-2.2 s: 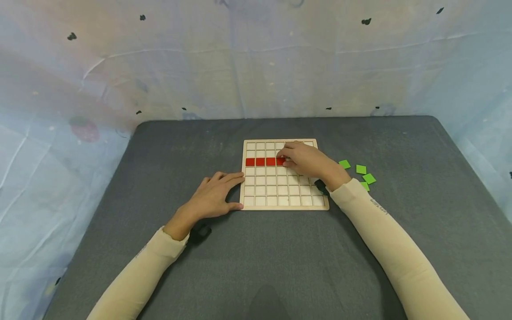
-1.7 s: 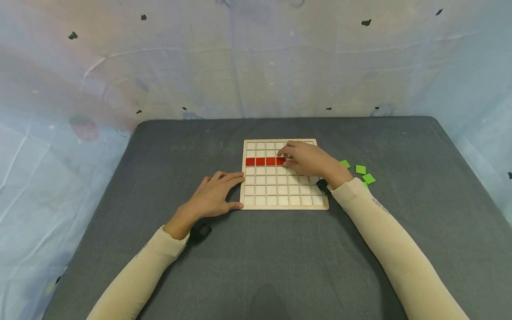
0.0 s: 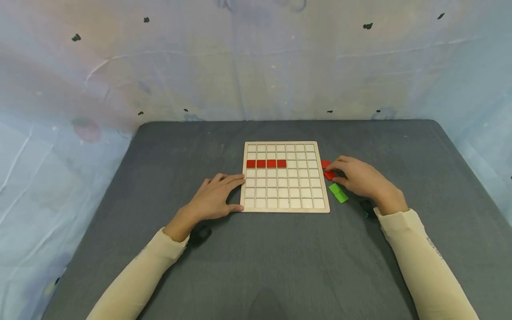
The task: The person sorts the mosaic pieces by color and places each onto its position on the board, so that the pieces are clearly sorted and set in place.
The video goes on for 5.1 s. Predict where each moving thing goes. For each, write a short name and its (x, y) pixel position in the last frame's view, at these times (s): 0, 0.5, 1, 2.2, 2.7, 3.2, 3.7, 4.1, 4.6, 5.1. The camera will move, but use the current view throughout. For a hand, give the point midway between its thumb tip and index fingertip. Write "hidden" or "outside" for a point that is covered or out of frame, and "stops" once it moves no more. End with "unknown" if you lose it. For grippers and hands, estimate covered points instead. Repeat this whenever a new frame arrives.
red square tile: (330, 175) (332, 174) (333, 175) (333, 175) (335, 171) (330, 171) (317, 165) (309, 162) (299, 161) (294, 161)
right hand: (328, 177) (330, 178) (331, 177) (331, 176) (332, 173) (327, 172) (313, 167) (307, 164) (296, 163) (290, 164)

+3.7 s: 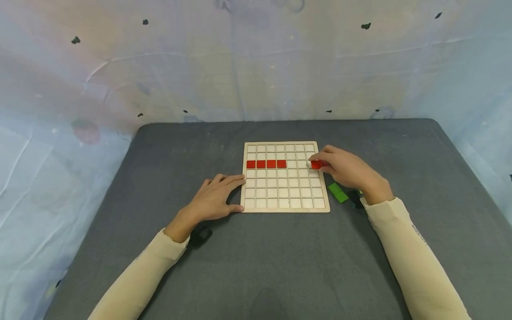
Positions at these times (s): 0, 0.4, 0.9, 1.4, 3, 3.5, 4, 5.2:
red square tile: (317, 164) (309, 162) (299, 161) (294, 161) stops
right hand: (313, 167) (307, 164) (296, 163) (290, 164) (287, 166) (288, 167) (313, 164) (326, 171)

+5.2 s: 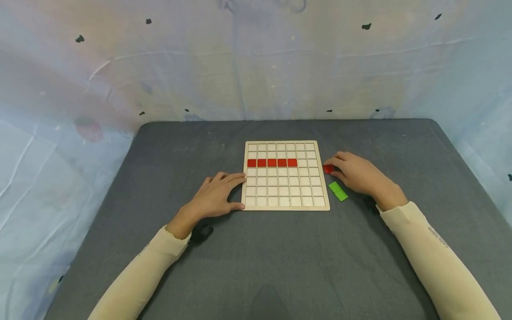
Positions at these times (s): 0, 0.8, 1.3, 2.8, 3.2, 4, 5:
red square tile: (328, 169) (330, 172) (330, 171) (317, 165) (312, 162) (305, 160) (302, 161)
right hand: (326, 170) (327, 174) (325, 173) (313, 166) (310, 164) (302, 162) (299, 164)

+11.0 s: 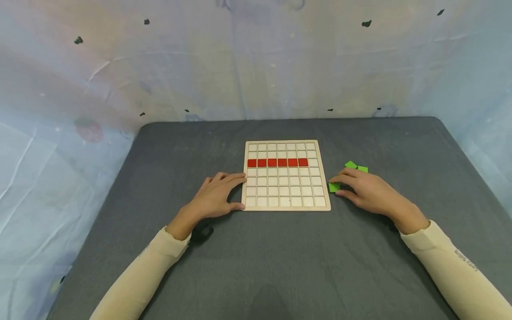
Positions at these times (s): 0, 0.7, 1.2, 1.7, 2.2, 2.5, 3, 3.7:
green square tile: (334, 188) (318, 181) (313, 177) (293, 163) (288, 160) (287, 159) (280, 158) hidden
right hand: (331, 190) (316, 184) (310, 180) (290, 167) (284, 162) (283, 162) (276, 160) unknown

